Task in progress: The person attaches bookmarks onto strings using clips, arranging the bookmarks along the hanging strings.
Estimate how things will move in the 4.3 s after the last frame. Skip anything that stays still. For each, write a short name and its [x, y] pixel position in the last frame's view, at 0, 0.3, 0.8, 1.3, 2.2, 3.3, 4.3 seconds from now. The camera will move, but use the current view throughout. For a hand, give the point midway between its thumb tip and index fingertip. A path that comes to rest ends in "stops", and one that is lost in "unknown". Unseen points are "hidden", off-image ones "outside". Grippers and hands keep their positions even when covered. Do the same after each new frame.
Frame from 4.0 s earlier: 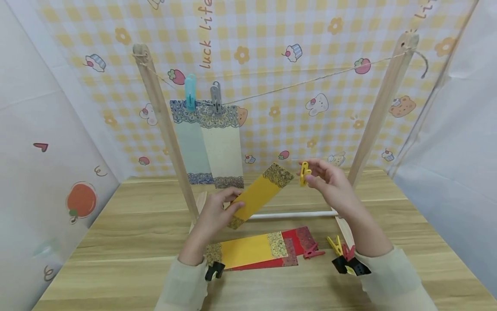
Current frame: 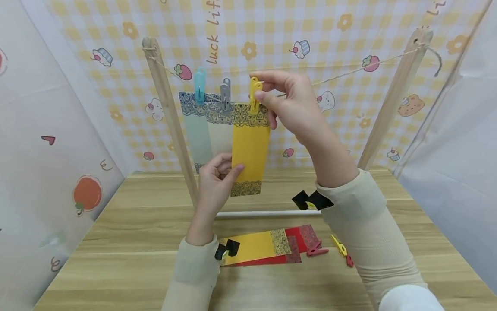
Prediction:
left hand: [240, 161] [240, 164] [239, 171] [234, 179] [241, 204] [251, 233] [246, 246]
right hand: [249, 83] [251, 84] [274, 85] [296, 117] [321, 185] [335, 238] [333, 246]

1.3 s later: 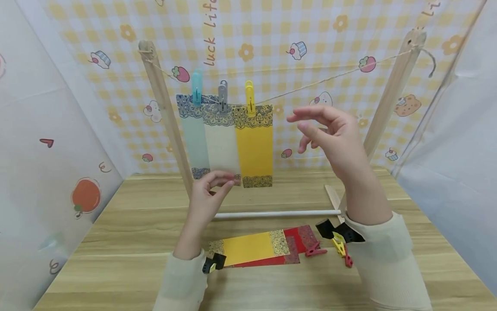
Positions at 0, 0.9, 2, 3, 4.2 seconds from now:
yellow clothespin: [339, 245] [339, 245] [339, 245] [336, 248] [329, 234]
left hand: [232, 180] [239, 205] [250, 234] [245, 247] [244, 245]
right hand: [293, 118] [319, 186] [334, 238] [331, 246] [325, 230]

